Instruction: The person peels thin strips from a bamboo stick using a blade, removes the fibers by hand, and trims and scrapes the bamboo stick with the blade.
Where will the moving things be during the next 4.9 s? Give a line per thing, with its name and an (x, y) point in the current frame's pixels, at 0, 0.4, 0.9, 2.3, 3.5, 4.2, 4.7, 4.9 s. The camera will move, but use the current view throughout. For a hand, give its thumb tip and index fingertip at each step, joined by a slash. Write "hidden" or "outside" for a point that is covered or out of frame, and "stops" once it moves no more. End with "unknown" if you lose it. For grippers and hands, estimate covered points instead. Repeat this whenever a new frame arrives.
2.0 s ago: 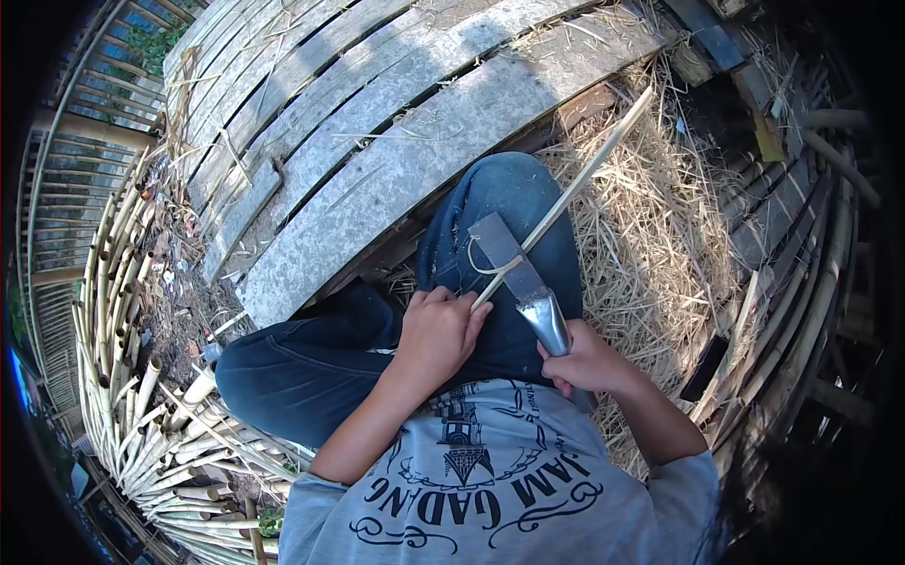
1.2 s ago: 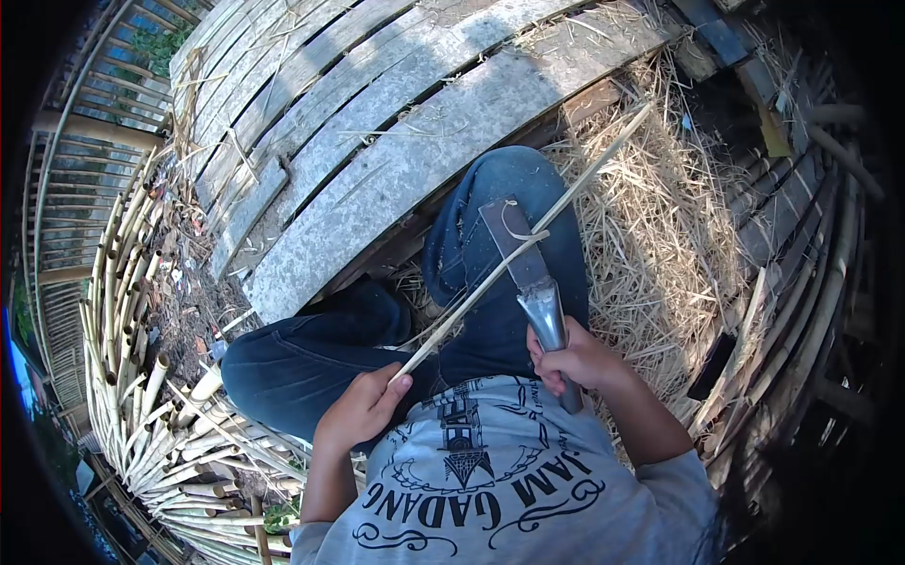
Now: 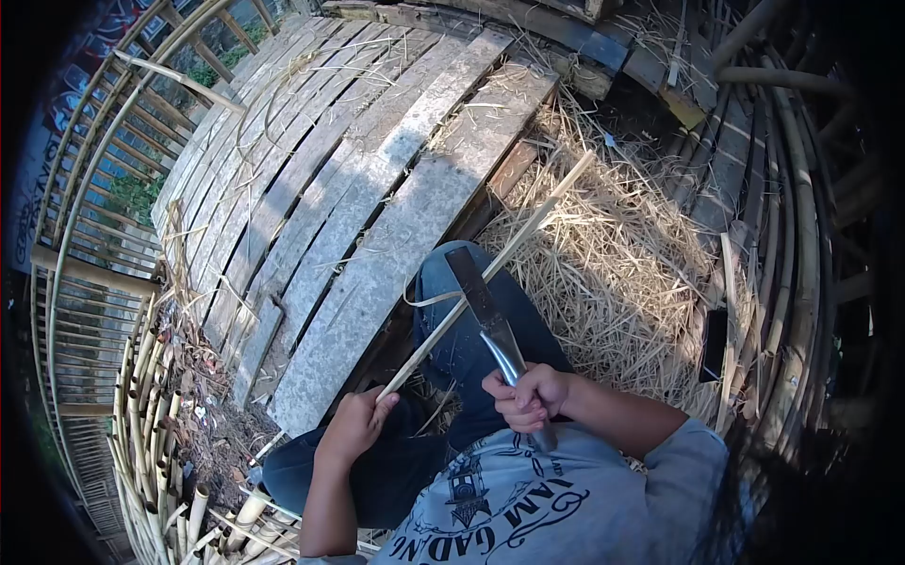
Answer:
flat bamboo stick: (481, 281) (483, 273) (474, 277) (495, 276) (454, 254) (492, 292) (497, 288) (467, 278)
steel-handled blade: (496, 335) (504, 317) (486, 332) (490, 330) (493, 334) (505, 306) (478, 344) (476, 323)
left hand: (395, 396)/(386, 406) (394, 386)/(385, 398) (395, 388)/(381, 405) (412, 386)/(394, 405) (393, 377)/(380, 401) (407, 391)/(390, 409) (410, 386)/(393, 402) (387, 380)/(371, 401)
right hand: (519, 401)/(521, 389) (503, 384)/(505, 373) (504, 405)/(504, 393) (510, 406)/(510, 395) (489, 404)/(495, 393) (496, 378)/(497, 365) (503, 411)/(500, 403) (483, 398)/(485, 386)

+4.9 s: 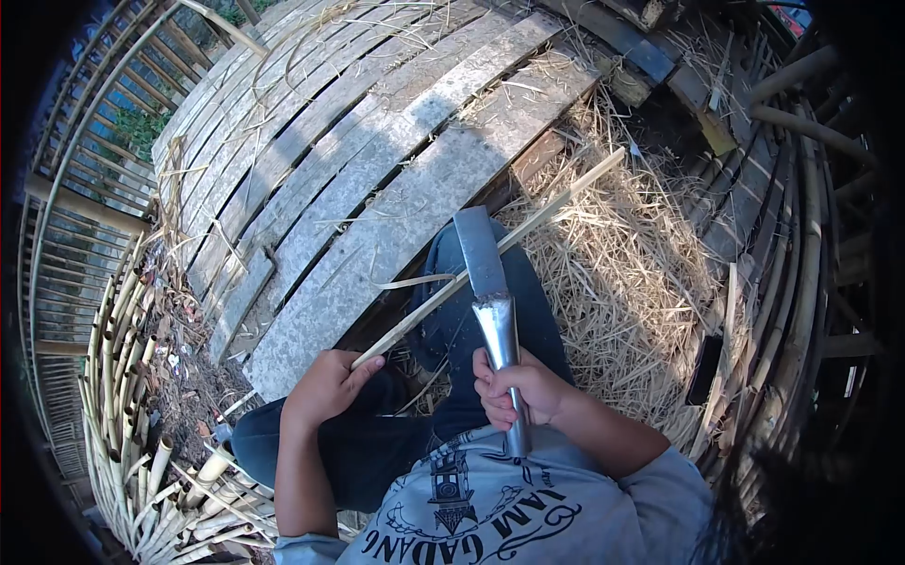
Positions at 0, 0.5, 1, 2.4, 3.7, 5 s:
flat bamboo stick: (485, 258) (499, 273) (481, 256) (444, 246) (484, 263) (497, 255)
steel-handled blade: (493, 309) (470, 335) (456, 339) (460, 329) (449, 341) (453, 341)
left hand: (383, 357)/(360, 377) (393, 361)/(371, 378) (387, 352)/(363, 368) (365, 351)/(353, 361) (398, 355)/(388, 356) (408, 356)/(389, 370)
right hand: (490, 391)/(492, 378) (493, 411)/(491, 402) (473, 413)/(473, 401) (470, 415)/(474, 401) (476, 419)/(472, 408) (461, 420)/(465, 409)

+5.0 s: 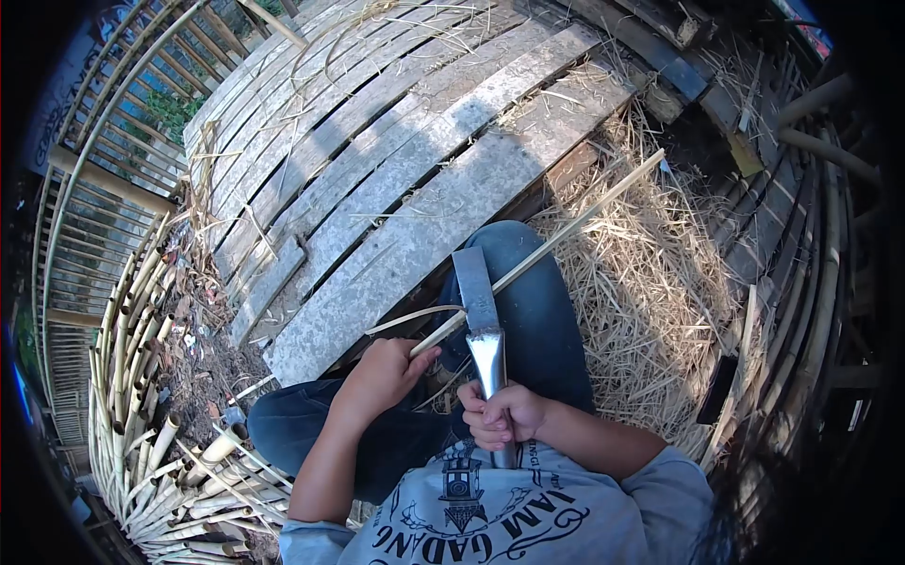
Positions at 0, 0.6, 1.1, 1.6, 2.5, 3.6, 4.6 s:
flat bamboo stick: (532, 260) (540, 269) (547, 286) (541, 263) (539, 272) (544, 268) (526, 261)
steel-handled blade: (485, 340) (494, 342) (492, 341) (506, 334) (544, 324) (513, 331) (539, 332)
left hand: (438, 352)/(417, 365) (446, 358)/(430, 365) (449, 358)/(439, 358) (449, 343)/(432, 346) (448, 353)/(441, 352) (466, 347)/(452, 354) (451, 355)/(444, 361)
right hand: (486, 418)/(490, 408) (494, 419)/(498, 409) (508, 427)/(507, 416) (506, 412)/(508, 402) (530, 405)/(533, 394) (517, 408)/(518, 398) (544, 410)/(542, 400)

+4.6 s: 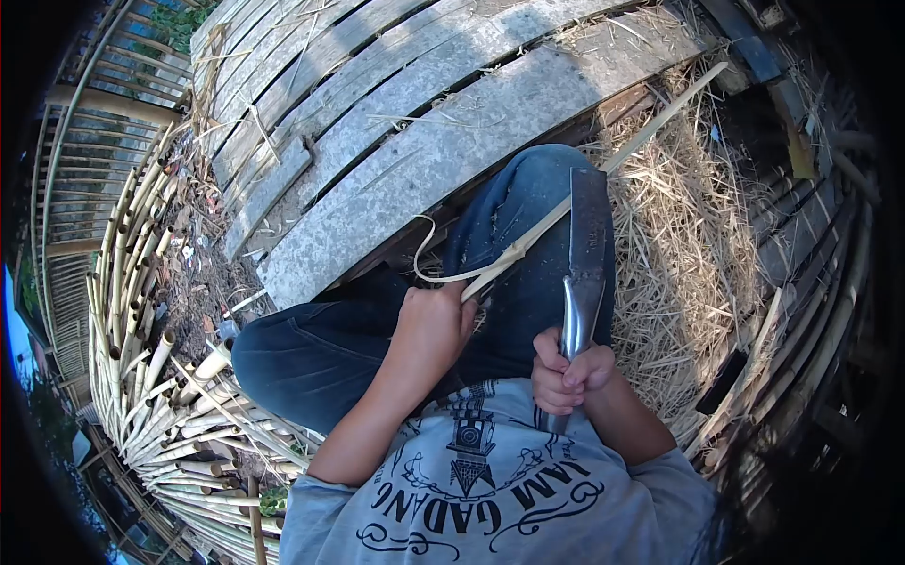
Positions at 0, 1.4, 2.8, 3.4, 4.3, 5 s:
flat bamboo stick: (577, 196) (581, 174) (582, 148) (575, 166) (574, 177) (577, 176)
steel-handled blade: (583, 285) (572, 265) (602, 270) (570, 286) (552, 299) (548, 300)
left hand: (471, 293)/(462, 298) (493, 283)/(484, 294) (505, 285)/(487, 311) (495, 291)/(477, 313) (503, 293)/(489, 316) (505, 297)/(489, 319)
right hand: (574, 381)/(572, 367) (557, 358)/(560, 344) (578, 362)/(576, 345) (575, 370)/(581, 358) (554, 377)/(554, 363) (549, 382)/(552, 369)

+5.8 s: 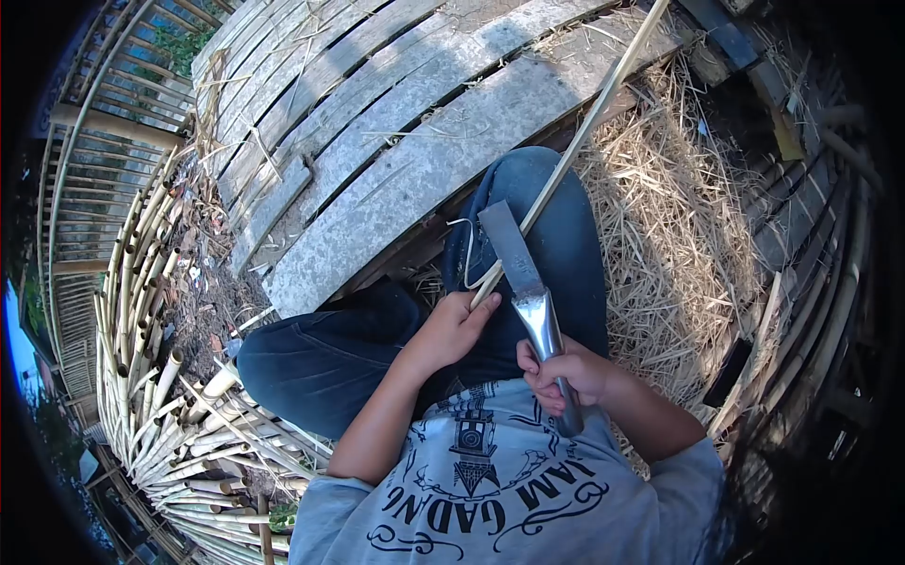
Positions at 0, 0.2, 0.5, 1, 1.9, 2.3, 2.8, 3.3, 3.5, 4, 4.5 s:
flat bamboo stick: (563, 168) (566, 167) (568, 166) (574, 183) (574, 197) (568, 198) (554, 195) (499, 182) (476, 199) (434, 117) (365, 139)
steel-handled blade: (533, 304) (542, 296) (524, 311) (546, 305) (554, 294) (568, 255) (596, 247) (567, 232) (555, 225) (566, 174) (494, 160)
left hand: (496, 296)/(481, 325) (494, 297)/(479, 322) (496, 295)/(481, 322) (491, 295)/(470, 319) (485, 302)/(474, 316) (493, 312)/(485, 336) (525, 341)/(525, 363) (442, 289)/(438, 269) (428, 244)/(425, 230) (422, 271)/(429, 274) (402, 276)/(420, 288)
right hand: (536, 383)/(538, 369) (544, 373)/(546, 359) (547, 390)/(544, 376) (550, 388)/(549, 374) (559, 379)/(555, 363) (526, 329)/(526, 316) (531, 295)/(534, 283) (495, 297)/(503, 290) (488, 307)/(493, 297) (483, 254)/(482, 243) (460, 236)/(442, 227)

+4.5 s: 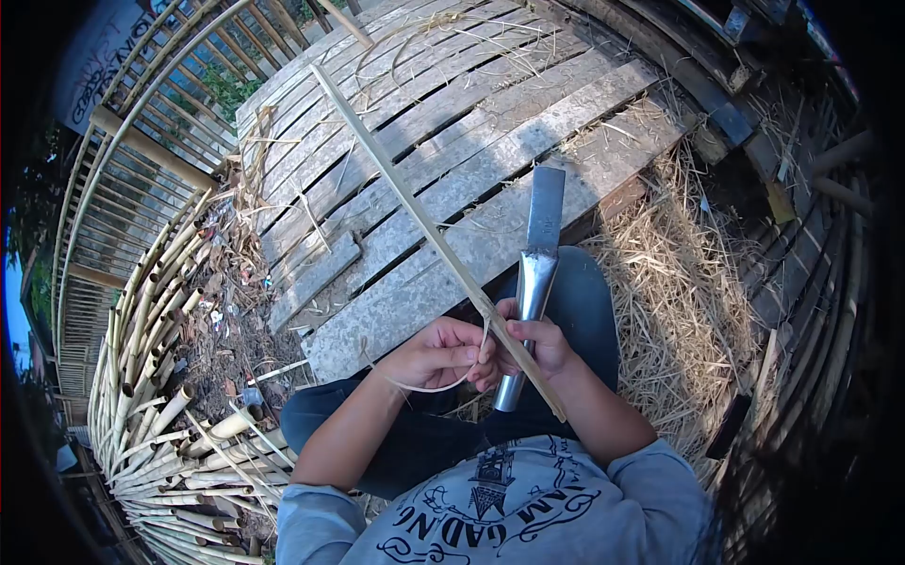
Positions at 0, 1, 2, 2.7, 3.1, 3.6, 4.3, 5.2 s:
flat bamboo stick: (437, 240) (463, 275) (408, 297) (497, 272) (487, 274) (435, 245) (524, 227) (465, 284)
steel-handled blade: (537, 266) (548, 276) (549, 271) (562, 261) (561, 264) (551, 255) (595, 241) (541, 261)
left hand: (473, 354)/(484, 363) (487, 347)/(484, 358) (463, 360)/(468, 400) (476, 366)/(458, 361) (469, 310)/(469, 296) (471, 332)/(475, 349) (500, 335)/(498, 347) (435, 349)/(440, 316)
right hand: (509, 324)/(495, 316) (507, 338)/(505, 334) (524, 353)/(508, 345) (521, 311)/(519, 310) (521, 320)/(518, 316) (511, 316)/(507, 311) (538, 277)/(541, 279) (507, 318)/(508, 320)

